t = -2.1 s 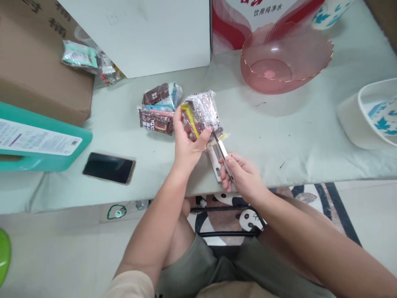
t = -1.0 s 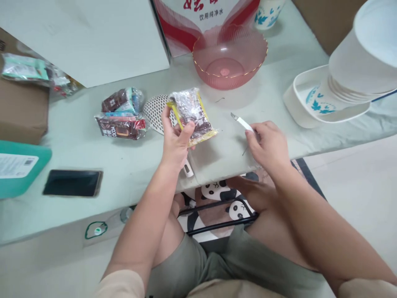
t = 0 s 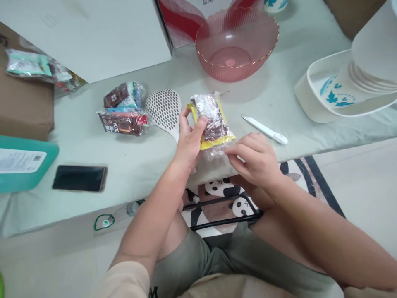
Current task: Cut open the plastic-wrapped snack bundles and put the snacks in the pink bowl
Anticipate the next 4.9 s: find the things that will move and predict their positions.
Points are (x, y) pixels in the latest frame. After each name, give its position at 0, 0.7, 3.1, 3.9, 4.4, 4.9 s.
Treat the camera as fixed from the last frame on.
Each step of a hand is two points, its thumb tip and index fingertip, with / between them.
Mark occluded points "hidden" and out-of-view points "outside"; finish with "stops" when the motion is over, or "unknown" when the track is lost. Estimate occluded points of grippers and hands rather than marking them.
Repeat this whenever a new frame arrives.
bundle of brown, yellow and pink snacks: (211, 123) (210, 154) (209, 121) stops
clear plastic wrap: (212, 132) (212, 156) (212, 105) stops
white plastic tub: (378, 41) (378, 41) hidden outside outside outside
paper bowl with blue leaf print: hidden hidden hidden (385, 42) outside outside
left hand: (206, 113)/(193, 105) (215, 167)/(210, 129) (356, 78)/(351, 86) (356, 72)/(356, 77) (378, 49)/(388, 59) outside
right hand: (229, 151)/(223, 156) (226, 143)/(225, 145) unknown

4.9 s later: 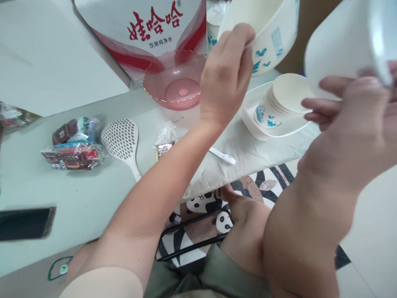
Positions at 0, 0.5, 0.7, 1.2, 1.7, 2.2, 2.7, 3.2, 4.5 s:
bundle of brown, yellow and pink snacks: (164, 150) (164, 150) (164, 150) (164, 150) (164, 150) (172, 165) (151, 161) (131, 155) (133, 159)
clear plastic wrap: (166, 136) (166, 136) (166, 136) (166, 136) (166, 136) (182, 188) (150, 126) (118, 131) (115, 135)
white plastic tub: (350, 48) (307, 74) (317, 75) (253, 105) (253, 105) (253, 105) hidden hidden hidden
paper bowl with blue leaf print: (264, 31) (219, 47) (212, 52) (124, 59) (118, 92) (124, 98) stops
left hand: (248, 45)/(257, 58) (209, 68)/(216, 80) (202, 71)/(206, 82) (126, 88)/(126, 89) (125, 102)/(122, 99) (158, 162)/(161, 162) (133, 161)/(132, 154) (109, 153)/(126, 147) (110, 160)/(127, 147)
right hand: (349, 82)/(311, 74) (286, 103)/(281, 104) (286, 104)/(288, 95) (208, 117)/(216, 99) (132, 139)/(147, 132) (172, 154)/(182, 149) (147, 156)/(156, 148) (140, 181)/(143, 166) (137, 182)/(140, 181)

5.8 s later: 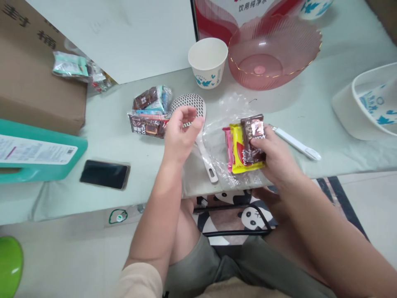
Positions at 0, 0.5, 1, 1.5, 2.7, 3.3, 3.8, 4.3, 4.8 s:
bundle of brown, yellow and pink snacks: (246, 146) (245, 150) (278, 133) (250, 150) (240, 151) (251, 144) (288, 102) (272, 79) (262, 64)
clear plastic wrap: (220, 132) (214, 137) (234, 146) (208, 135) (185, 130) (159, 122) (180, 137) (185, 132) (175, 135)
left hand: (208, 121)/(200, 115) (187, 107)/(186, 121) (215, 118)/(213, 131) (183, 96)/(193, 121) (141, 100)/(176, 94) (107, 101)/(116, 109) (164, 102)/(166, 115) (168, 106)/(168, 118) (162, 123)/(163, 139)
right hand: (248, 140)/(250, 128) (249, 143)/(248, 131) (277, 127)/(257, 127) (270, 126)/(238, 131) (255, 141)/(228, 144) (265, 133)/(241, 132) (293, 85)/(273, 88) unknown

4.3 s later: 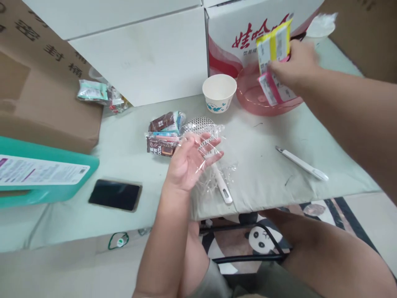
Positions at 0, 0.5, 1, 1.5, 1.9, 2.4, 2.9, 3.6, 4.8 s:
bundle of brown, yellow and pink snacks: (279, 109) (266, 95) stops
clear plastic wrap: (210, 157) (207, 162) (242, 183) (253, 171) (254, 171) (261, 163) (257, 166) (230, 171) (235, 165)
left hand: (195, 134)/(195, 144) (199, 154)/(193, 165) (230, 170)/(219, 175) (211, 138)/(214, 146) (216, 146)/(213, 150) (220, 146)/(222, 150) (217, 145)/(222, 149) (201, 151)/(196, 160) (210, 161)/(207, 152)

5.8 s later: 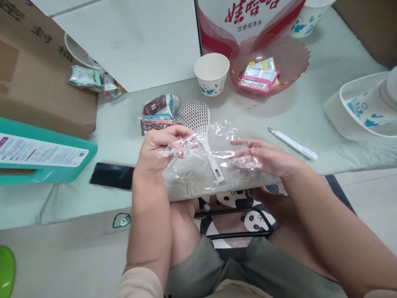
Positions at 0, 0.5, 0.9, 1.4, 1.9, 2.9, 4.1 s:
clear plastic wrap: (210, 155) (199, 158) (179, 154) (190, 152) (201, 149) (210, 143) (201, 148)
left hand: (189, 146)/(183, 157) (164, 149)/(170, 143) (149, 137)/(140, 143) (155, 133)/(147, 136) (164, 141)/(154, 145) (175, 127)/(168, 130) (164, 128)/(164, 138)
right hand: (243, 148)/(232, 145) (233, 132)/(241, 130) (209, 165)/(215, 126) (211, 149)/(216, 134) (234, 135)/(244, 135) (233, 138)/(241, 128) (235, 140)/(235, 155)

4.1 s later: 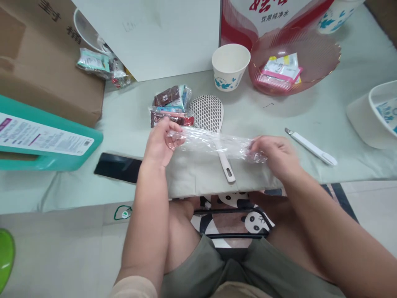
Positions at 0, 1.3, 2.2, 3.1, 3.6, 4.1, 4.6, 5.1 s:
clear plastic wrap: (216, 144) (223, 153) (254, 163) (238, 164) (239, 163) (237, 157) (219, 139) (231, 156)
left hand: (178, 120)/(177, 130) (190, 131)/(187, 107) (224, 147)/(226, 148) (247, 176)/(258, 160) (233, 163)/(233, 130) (240, 167)/(251, 138) (231, 147)/(223, 137) (239, 158)/(226, 167)
right hand: (255, 138)/(252, 154) (221, 190)/(218, 199) (274, 163)/(250, 176) (240, 158)/(232, 164) (237, 186)/(235, 188) (241, 180)/(241, 185) (238, 156)/(238, 134) (231, 155)/(226, 155)

